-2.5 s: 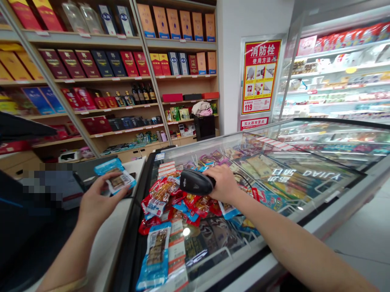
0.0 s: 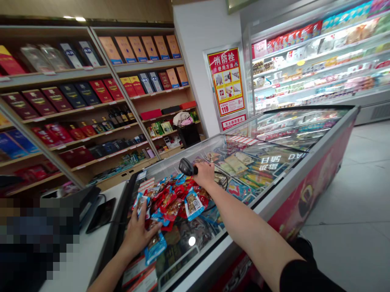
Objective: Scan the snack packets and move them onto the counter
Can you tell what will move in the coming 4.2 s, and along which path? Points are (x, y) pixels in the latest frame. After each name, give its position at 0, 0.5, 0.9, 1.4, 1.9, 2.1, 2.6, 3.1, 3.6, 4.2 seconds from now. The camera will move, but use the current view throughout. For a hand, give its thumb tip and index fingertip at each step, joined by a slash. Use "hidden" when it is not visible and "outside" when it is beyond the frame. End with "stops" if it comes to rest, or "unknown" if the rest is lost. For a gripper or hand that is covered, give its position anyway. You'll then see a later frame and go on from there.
black barcode scanner: (188, 167) (193, 163) (193, 163) (193, 164) (189, 164) (186, 164) (174, 179) stops
blue snack packet: (141, 204) (153, 190) (143, 197) (128, 205) stops
blue snack packet: (155, 245) (170, 219) (165, 218) stops
clear packet of brown snacks: hidden hidden (157, 191) (155, 193) (154, 194) (146, 191) (146, 190) (140, 189) (94, 239) (91, 242)
left hand: (157, 220)/(146, 200) (170, 201)/(156, 187) (144, 196)/(142, 193) (155, 198)/(150, 196) (149, 198)/(153, 198) (138, 196)/(144, 201) (144, 194)/(151, 197) (133, 196)/(141, 196) (105, 220)/(98, 229) (159, 204)/(152, 200)
right hand: (194, 174)/(193, 169) (197, 170)/(197, 165) (198, 170)/(198, 164) (198, 171)/(198, 166) (195, 171)/(194, 166) (191, 172)/(191, 167) (180, 187)/(178, 179) stops

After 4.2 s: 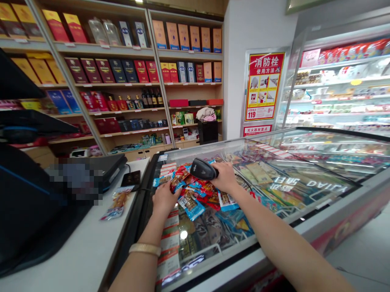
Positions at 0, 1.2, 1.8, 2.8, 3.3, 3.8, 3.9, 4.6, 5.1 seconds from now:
blue snack packet: (162, 180) (162, 180) (162, 180) (162, 180) (163, 179) (172, 170) (177, 171) (137, 170) (122, 188)
red snack packet: (177, 180) (176, 174) (111, 186) (90, 216) stops
left hand: (179, 188)/(173, 183) (167, 185)/(174, 187) (118, 187)/(117, 184) (159, 183)/(161, 176) (160, 184)/(161, 179) (173, 176)/(170, 174) (177, 178)/(175, 175) (146, 175)/(136, 167) (125, 183)/(118, 178)

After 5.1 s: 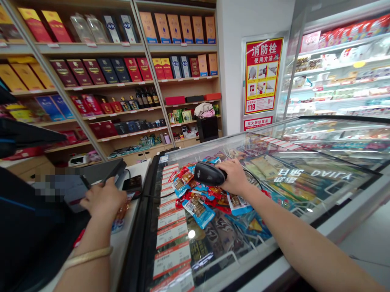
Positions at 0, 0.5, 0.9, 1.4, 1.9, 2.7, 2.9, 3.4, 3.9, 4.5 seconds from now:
blue snack packet: (126, 194) (108, 224) stops
blue snack packet: (180, 185) (179, 186) (178, 184) (174, 185) (172, 184) (182, 171) (183, 170) (154, 171) (121, 201) (117, 202)
left hand: (126, 189)/(118, 185) (181, 188)/(175, 179) (181, 190)/(173, 178) (175, 191)/(174, 184) (173, 186)/(164, 183) (172, 178)/(171, 174) (173, 178)/(171, 175) (148, 175)/(147, 171) (125, 190)/(119, 189) (184, 192)/(184, 180)

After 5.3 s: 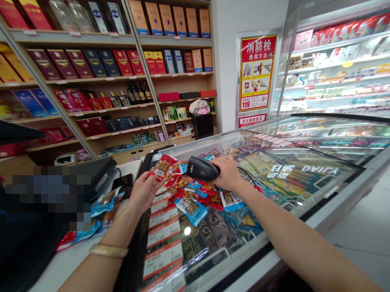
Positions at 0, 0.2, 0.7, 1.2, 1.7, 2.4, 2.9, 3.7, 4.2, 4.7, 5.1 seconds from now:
black barcode scanner: (202, 169) (199, 174) (199, 176) (201, 175) (203, 172) (202, 171) (203, 171) (196, 186) (196, 185) (200, 183) (201, 180)
blue snack packet: (191, 208) (191, 208) (191, 208) (191, 208) (191, 208) (191, 208) (192, 207) (167, 199) (167, 199) (156, 222) (164, 220)
red snack packet: (163, 169) (169, 174) (169, 174) (153, 176) (105, 210) (96, 219) stops
left hand: (159, 174)/(152, 176) (166, 175)/(158, 178) (166, 175)/(158, 179) (141, 169)/(138, 172) (107, 189)/(95, 193) (179, 201)/(168, 207) (179, 201)/(169, 205) (163, 185)/(156, 185) (162, 184)/(155, 186) (145, 177)/(138, 181) (157, 227)/(162, 204)
right hand: (208, 177)/(205, 169) (206, 181)/(203, 173) (207, 182)/(203, 174) (208, 182)/(204, 174) (209, 179)/(206, 172) (210, 178)/(206, 170) (209, 178)/(206, 170) (205, 190)/(201, 183) (206, 190)/(202, 183) (207, 187)/(204, 181) (207, 186)/(205, 180)

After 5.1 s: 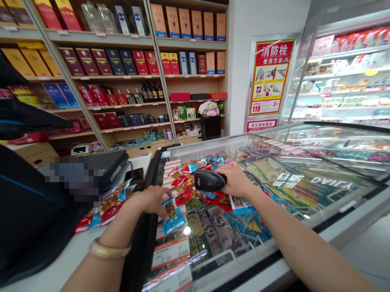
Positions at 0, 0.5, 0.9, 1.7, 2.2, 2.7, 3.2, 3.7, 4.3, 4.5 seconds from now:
blue snack packet: (172, 214) (173, 217) (130, 167) (77, 213) stops
red snack packet: (183, 195) (183, 195) (183, 195) (183, 195) (179, 181) (172, 177) (174, 178) (172, 178) (100, 192) hidden
left hand: (165, 220)/(170, 199) (169, 222)/(171, 207) (136, 170)/(128, 168) (181, 195)/(179, 181) (174, 191)/(170, 193) (164, 179)/(159, 179) (166, 180)/(161, 181) (167, 179)/(160, 181) (104, 183)/(96, 189) (106, 183)/(98, 184)

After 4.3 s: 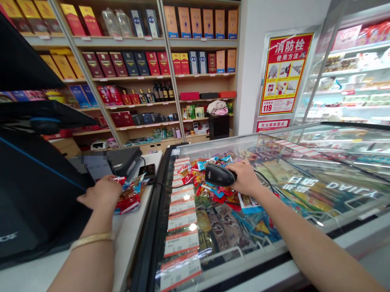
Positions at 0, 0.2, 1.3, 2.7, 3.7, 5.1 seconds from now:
black barcode scanner: (219, 175) (220, 173) (219, 172) (204, 191) (220, 172) (225, 161)
red snack packet: (188, 178) (188, 178) (188, 178) (170, 181) (119, 194) (107, 219)
left hand: (121, 176)/(115, 181) (123, 175)/(116, 176) (173, 177)/(177, 174) (167, 168)/(155, 176) (107, 180)/(104, 181) (200, 199)/(209, 193)
right hand: (226, 181)/(223, 175) (226, 180)/(223, 174) (226, 180)/(223, 172) (212, 198)/(210, 190) (224, 180)/(223, 173) (230, 171)/(229, 165)

